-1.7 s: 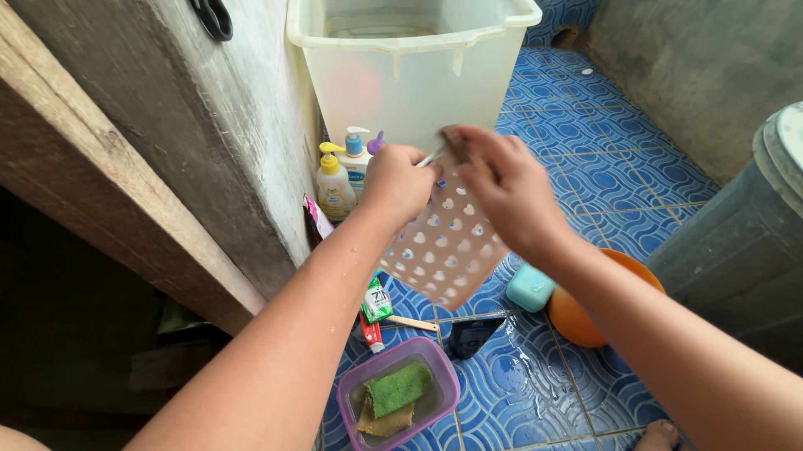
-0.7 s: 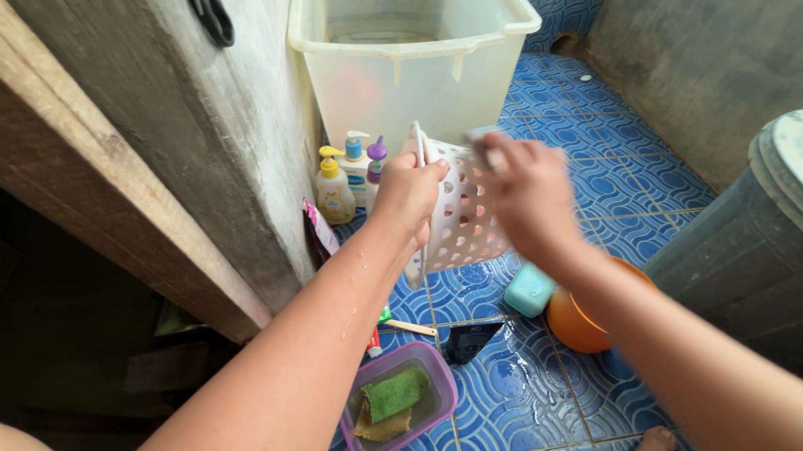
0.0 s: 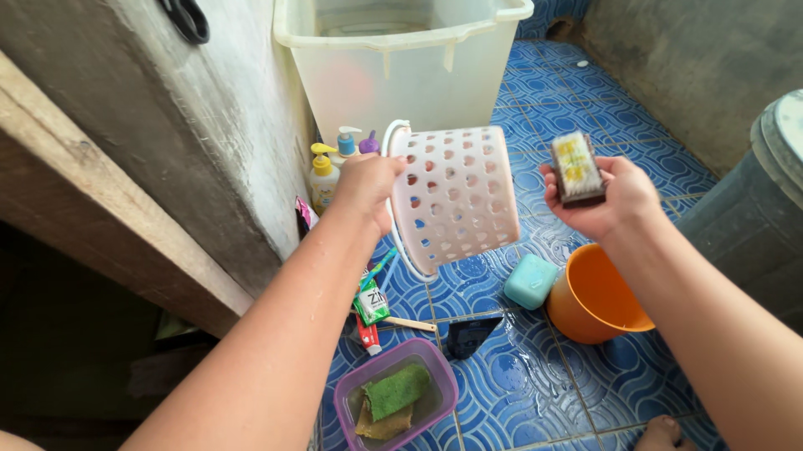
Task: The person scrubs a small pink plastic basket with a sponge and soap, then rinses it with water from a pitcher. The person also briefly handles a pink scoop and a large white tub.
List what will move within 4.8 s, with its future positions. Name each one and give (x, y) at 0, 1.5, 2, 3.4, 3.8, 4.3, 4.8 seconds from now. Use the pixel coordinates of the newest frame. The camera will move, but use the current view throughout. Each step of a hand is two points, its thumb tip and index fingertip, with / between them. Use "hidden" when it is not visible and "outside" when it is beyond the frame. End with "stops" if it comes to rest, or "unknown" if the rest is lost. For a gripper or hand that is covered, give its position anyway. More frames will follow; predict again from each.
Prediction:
pale pink perforated basket: (452, 197) (439, 213) (420, 201) (415, 210) (423, 198) (406, 196) (436, 219)
brown scrub brush: (576, 169) (507, 136) (480, 154) (468, 164) (495, 168) (510, 257) (488, 252)
left hand: (405, 160)/(409, 156) (387, 166)/(393, 172) (354, 183)/(360, 181) (361, 177)/(365, 176) (358, 166)/(364, 169) (355, 188)/(366, 181) (396, 216)/(405, 209)
right hand: (591, 165)/(555, 156) (509, 157)/(508, 121) (481, 178)/(479, 136) (474, 186)/(472, 147) (494, 183)/(495, 148) (520, 249)/(497, 253) (571, 236)/(565, 244)

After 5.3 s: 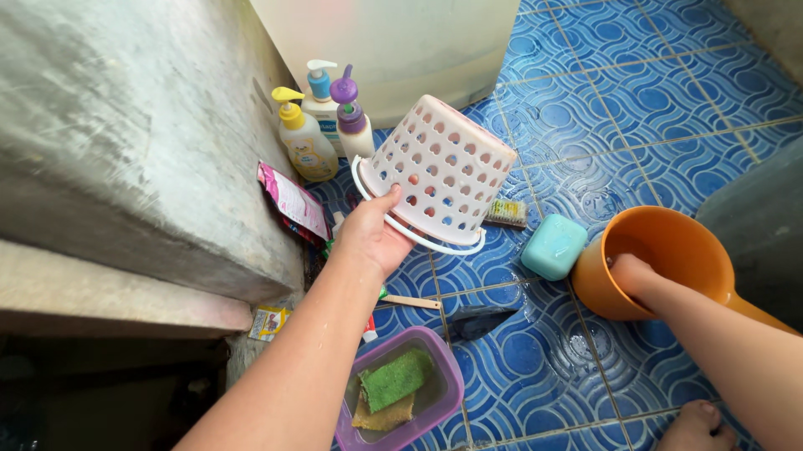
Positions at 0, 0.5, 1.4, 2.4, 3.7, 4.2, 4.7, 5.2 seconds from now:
pale pink perforated basket: (438, 173) (454, 169) (438, 180) (464, 194) (430, 215) (432, 208) stops
orange water dipper: (652, 264) (652, 264) (619, 243) (597, 39) (598, 117) (591, 84) outside outside
left hand: (399, 186)/(405, 170) (411, 183)/(418, 168) (419, 190)/(420, 175) (432, 183)/(435, 177) (407, 172)/(403, 165) (411, 159)/(398, 137) (414, 129)/(388, 102) outside
right hand: (598, 269)/(610, 271) (605, 253)/(611, 268) (658, 249)/(682, 264) (642, 114)/(651, 116) (639, 172)/(645, 154) (639, 162)/(633, 131) (624, 101)/(616, 90) outside

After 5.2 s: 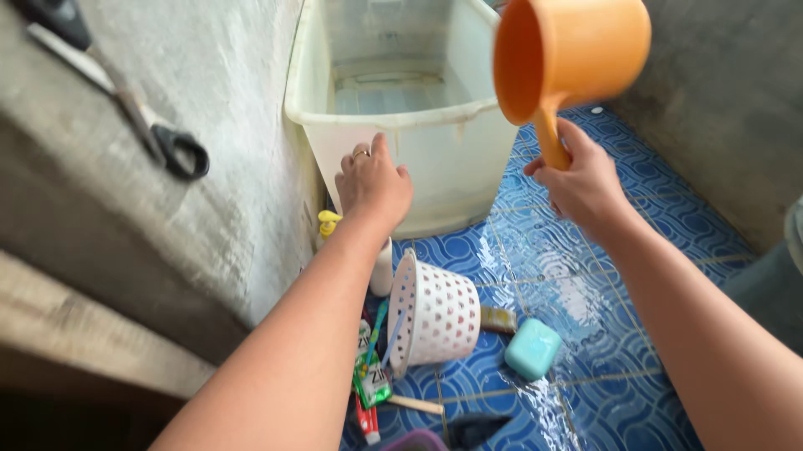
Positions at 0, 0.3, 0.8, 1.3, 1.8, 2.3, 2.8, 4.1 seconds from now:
orange water dipper: (568, 54) (477, 39) (424, 100) (394, 98) (360, 95) (485, 10) outside outside
left hand: (401, 169)/(377, 136) (395, 137)/(370, 103) (391, 134)/(363, 111) (383, 136)/(357, 111) (389, 133)/(363, 117) (403, 131)/(373, 110) (492, 116)/(474, 91) (468, 116)/(430, 83)
right hand: (536, 172)/(541, 122) (497, 101)/(503, 81) (457, 105)/(458, 95) (433, 145)/(435, 150) (437, 59)/(431, 80) (625, 1)/(606, 9) outside (566, 141)/(578, 130)

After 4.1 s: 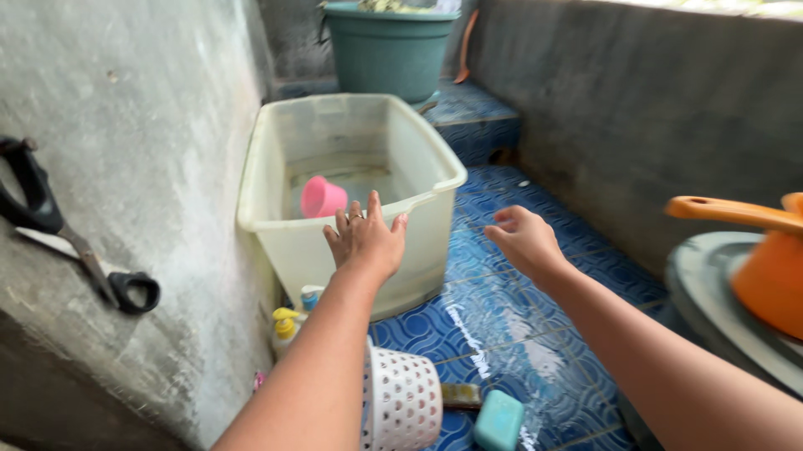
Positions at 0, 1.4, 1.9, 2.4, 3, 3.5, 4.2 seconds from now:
large white plastic tub: (351, 200) (351, 200) (356, 202) (355, 213) (361, 226) (369, 220) (372, 222)
left hand: (403, 218)/(369, 192) (347, 241)/(320, 227) (347, 246)/(317, 236) (339, 239)/(313, 246) (317, 237)/(306, 268) (306, 226)/(299, 241) (252, 251)/(265, 238)
right hand: (488, 230)/(499, 218) (391, 236)/(397, 217) (390, 242)/(397, 219) (392, 257)/(398, 231) (375, 242)/(415, 256) (388, 241)/(403, 245) (339, 245)/(341, 243)

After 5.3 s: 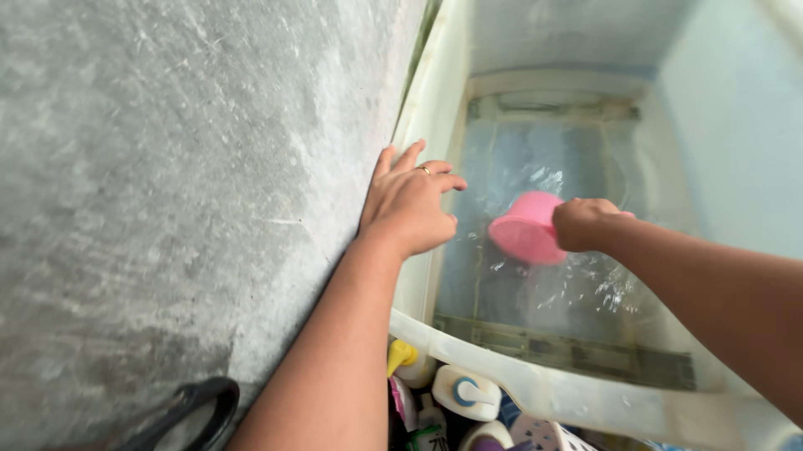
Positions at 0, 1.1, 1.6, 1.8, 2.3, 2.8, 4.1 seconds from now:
pink water scoop: (532, 229) outside outside outside outside stops
large white plastic tub: (590, 219) (585, 212) (585, 212) (585, 212) (585, 212) (602, 242) (639, 225)
left hand: (443, 220)/(461, 192) (591, 304)/(556, 276) outside/(611, 413) outside/(587, 420) outside/(566, 413) outside/(554, 415) (625, 366)/(564, 305)
right hand: (570, 237)/(575, 235) outside outside outside outside outside (701, 372)/(754, 312)

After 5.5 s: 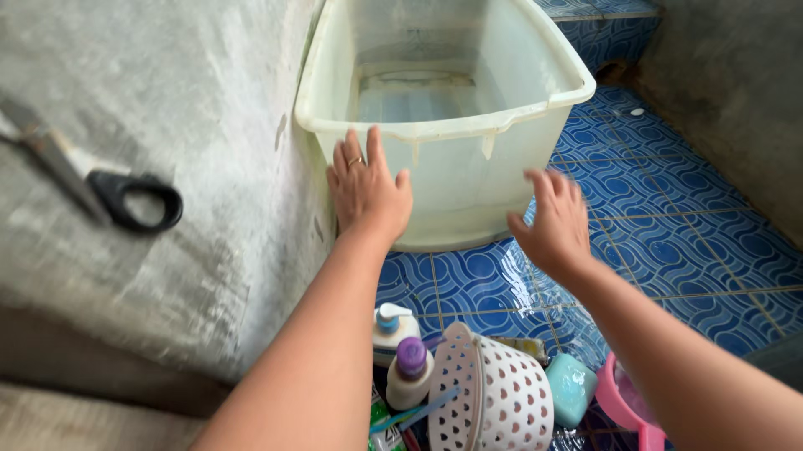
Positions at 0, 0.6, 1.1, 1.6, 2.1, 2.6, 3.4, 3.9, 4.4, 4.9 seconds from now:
pale pink perforated basket: (489, 392) (489, 392) (510, 366) (572, 273) (557, 287) (525, 304) (553, 305) (554, 301) (501, 265) (478, 267)
left hand: (403, 173)/(369, 127) (349, 308)/(349, 274) (380, 296)/(378, 273) (494, 352)/(519, 315) (503, 341)/(522, 326) (494, 330)/(507, 322) (524, 321)/(535, 320) (519, 318)/(533, 319) (479, 279)/(473, 265) (458, 273)/(463, 268)
right hand: (512, 217)/(529, 173) (497, 334)/(509, 330) (532, 337)/(545, 321) (659, 299)/(655, 292) (647, 313)/(638, 300) (682, 331)/(654, 325) (606, 238)/(583, 238) (658, 362)/(646, 356) (624, 263)/(604, 263) (611, 307)/(600, 306)

